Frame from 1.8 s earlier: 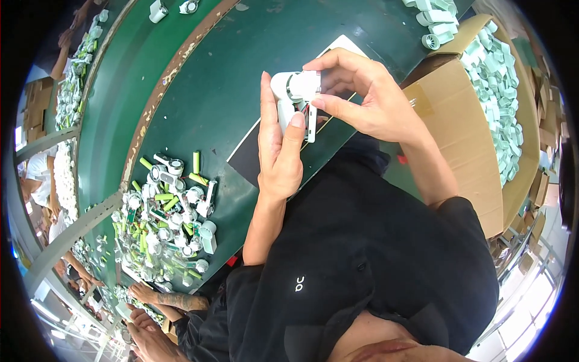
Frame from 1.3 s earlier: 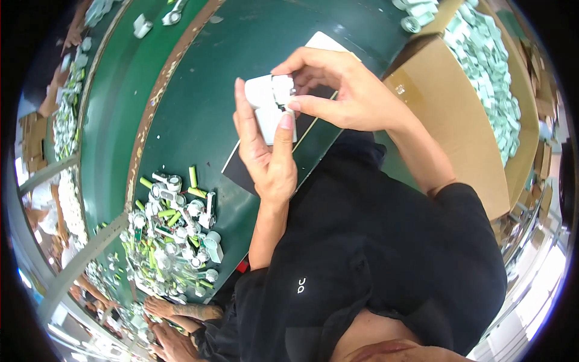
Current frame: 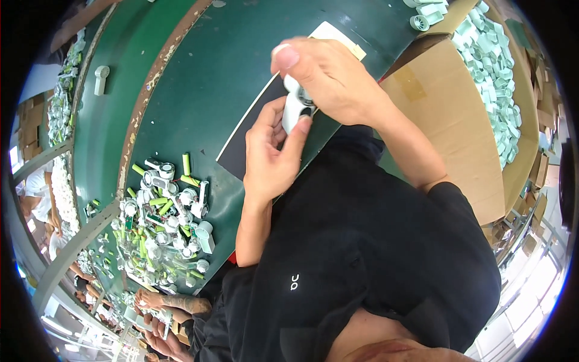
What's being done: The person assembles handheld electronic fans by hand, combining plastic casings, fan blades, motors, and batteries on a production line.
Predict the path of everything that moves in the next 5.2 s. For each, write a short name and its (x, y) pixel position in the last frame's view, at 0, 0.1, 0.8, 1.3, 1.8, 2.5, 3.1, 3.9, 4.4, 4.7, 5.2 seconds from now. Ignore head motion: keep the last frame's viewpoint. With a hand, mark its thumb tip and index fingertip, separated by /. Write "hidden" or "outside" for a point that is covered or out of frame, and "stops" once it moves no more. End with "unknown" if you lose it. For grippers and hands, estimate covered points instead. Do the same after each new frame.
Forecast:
mint fan casing: (293, 104) (266, 100) (232, 97) (221, 94) (221, 100) (192, 93) (196, 99) (202, 99) (192, 97) (190, 100) (187, 104)
fan motor and faceplate assembly: (305, 101) (268, 100) (233, 97) (224, 95) (222, 101) (199, 93) (197, 100) (205, 100) (203, 99) (204, 96) (189, 110)
left hand: (308, 119)/(300, 98) (274, 116)/(279, 102) (240, 109)/(240, 95) (239, 104)/(235, 87) (237, 110)/(234, 94) (214, 102)/(202, 104) (212, 105)/(209, 93) (219, 106)/(213, 98) (216, 102)/(204, 100) (205, 104)/(183, 111) (199, 112)/(204, 96)
right hand: (275, 57)/(291, 82) (296, 34)/(285, 45) (317, 87)/(336, 93) (318, 89)/(334, 95) (318, 89)/(334, 95) (316, 95)/(332, 103) (316, 89)/(331, 97) stops

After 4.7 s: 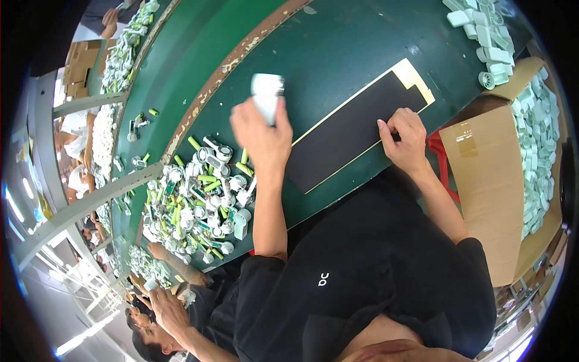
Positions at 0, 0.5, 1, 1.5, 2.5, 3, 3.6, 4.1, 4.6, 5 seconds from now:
mint fan casing: (265, 95) (267, 102) (273, 101) (216, 35) hidden hidden hidden hidden hidden hidden
fan motor and faceplate assembly: (279, 95) (268, 107) (278, 105) (237, 43) hidden hidden hidden hidden hidden hidden
fan motor assembly with green battery: (246, 194) (246, 194) (246, 194) (246, 194) (246, 194) (246, 194) (236, 180) (398, 91) (367, 85) (391, 82)
mint fan casing: (492, 80) (492, 80) (492, 80) (492, 80) (492, 80) (492, 80) (492, 80) (492, 80) (482, 74) (427, 57)
left hand: (278, 103)/(255, 103) (278, 114)/(283, 98) (290, 117)/(285, 104) (255, 55)/(228, 29) unknown

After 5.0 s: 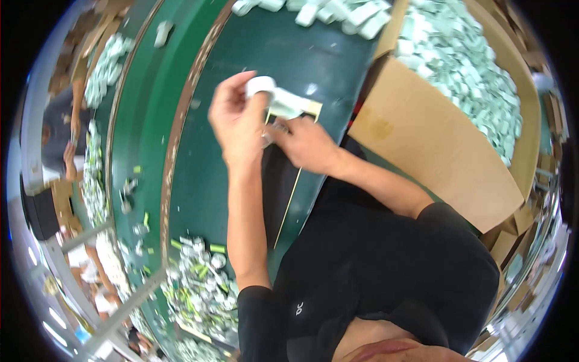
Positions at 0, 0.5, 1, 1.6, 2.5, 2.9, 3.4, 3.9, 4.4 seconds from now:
fan motor assembly with green battery: (276, 129) (265, 129) (258, 128) (234, 177) (234, 173) (234, 170) (240, 172) (269, 162) (265, 160)
mint fan casing: (274, 97) (222, 227) (221, 203) (235, 191) (235, 187) (234, 186) (234, 191) (264, 181) (259, 177)
left hand: (258, 92)/(252, 77) (207, 221)/(219, 207) (214, 201)/(224, 189) (206, 194)/(235, 162) (243, 195)/(217, 165) (242, 193)/(216, 163) (241, 202)/(220, 168) (273, 196)/(242, 165) (277, 190)/(238, 167)
right hand: (281, 145)/(268, 130) (278, 141)/(271, 121) (278, 123)/(256, 110) (257, 157)/(221, 159) (257, 155)/(224, 154) (260, 156)/(226, 149) (292, 111)/(274, 96) (307, 116)/(293, 106) (305, 114)/(302, 108)

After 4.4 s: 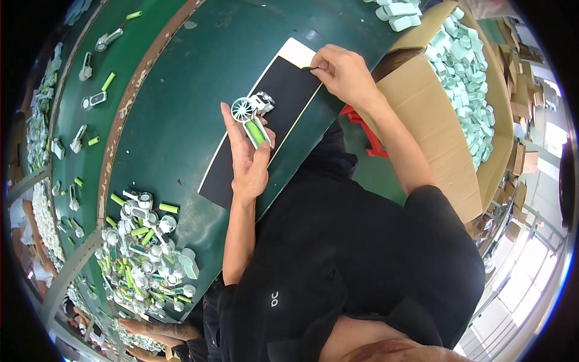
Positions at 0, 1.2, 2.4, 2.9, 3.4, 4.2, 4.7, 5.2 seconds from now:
fan motor assembly with green battery: (262, 102) hidden (260, 113) (271, 130) (284, 116) (265, 119) (267, 114) (276, 120)
mint fan casing: (249, 120) (237, 126) (234, 122) (240, 134) (242, 123) (245, 124) (243, 119) (258, 120)
small black foam pad: (309, 69) (251, 148) (239, 137) (244, 151) (243, 136) hidden hidden hidden
left hand: (265, 141)/(223, 104) (261, 152)/(197, 112) (247, 145)/(198, 103) (248, 141)/(207, 102) (240, 133)/(210, 98) (258, 128)/(227, 88) (257, 131)/(213, 94) (270, 137)/(218, 90)
right hand: (317, 70)/(318, 63) (262, 131)/(264, 127) (287, 86)/(297, 45) (272, 103)/(255, 135) (294, 123)/(277, 87) (260, 110)/(268, 99) (264, 117)/(267, 94) (271, 110)/(263, 81)

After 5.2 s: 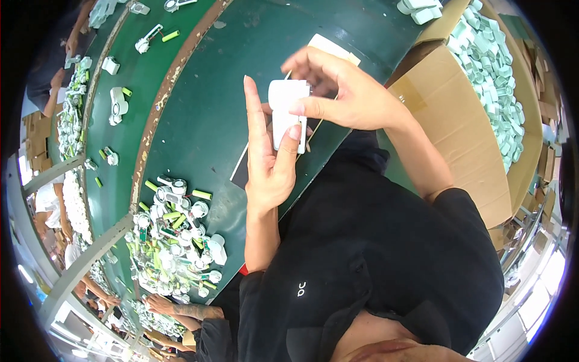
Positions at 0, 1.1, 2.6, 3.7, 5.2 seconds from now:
fan motor assembly with green battery: (302, 109) (311, 123) (80, 113) hidden hidden
mint fan casing: (285, 109) (299, 124) (80, 116) hidden hidden
fan motor assembly with green battery: hidden hidden (152, 2) (172, 23) (166, 161)
fan motor assembly with green battery: hidden hidden (129, 72) (142, 47) (128, 196)
left hand: (296, 124)/(246, 83) (320, 134)/(295, 107) (87, 112)/(88, 116) (145, 47)/(140, 51) (133, 204)/(133, 202)
right hand: (296, 99)/(288, 73) (280, 69)/(308, 90) (272, 38)/(274, 29) (197, 11)/(181, 7) (173, 177)/(162, 152)

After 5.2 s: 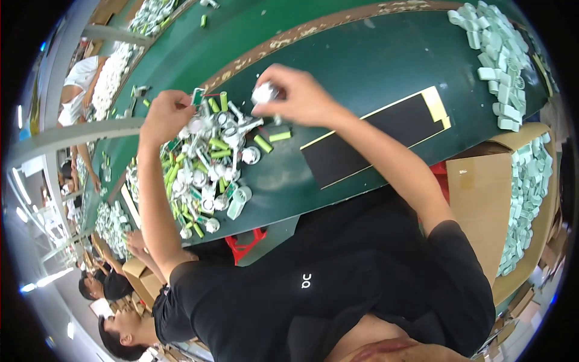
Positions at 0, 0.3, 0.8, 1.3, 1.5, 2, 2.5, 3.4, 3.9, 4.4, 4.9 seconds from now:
fan motor assembly with green battery: (267, 96) (369, 81) (409, 116) (408, 113) (412, 116) (399, 121) (416, 116) (462, 132) (457, 132) (459, 127) (462, 121)
fan motor assembly with green battery: (194, 101) (208, 130) hidden hidden hidden hidden hidden hidden hidden hidden hidden
mint fan casing: hidden hidden (473, 40) (473, 40) (473, 40) (473, 40) (441, 37) (351, 108) (395, 125) (390, 121) (386, 113)
left hand: (190, 111)/(189, 110) (206, 132)/(203, 128) outside outside outside (473, 69)/(471, 53) (444, 43)/(445, 36) (340, 105)/(355, 102) (381, 116)/(402, 117) (390, 137)/(389, 100) (387, 126)/(369, 84)
right hand: (259, 113)/(262, 86) (352, 85)/(361, 69) (390, 119)/(400, 109) (386, 126)/(399, 113) (387, 126)/(400, 113) (379, 126)/(393, 111) (397, 119)/(407, 105) (451, 129)/(452, 107) (445, 127)/(440, 95) unknown

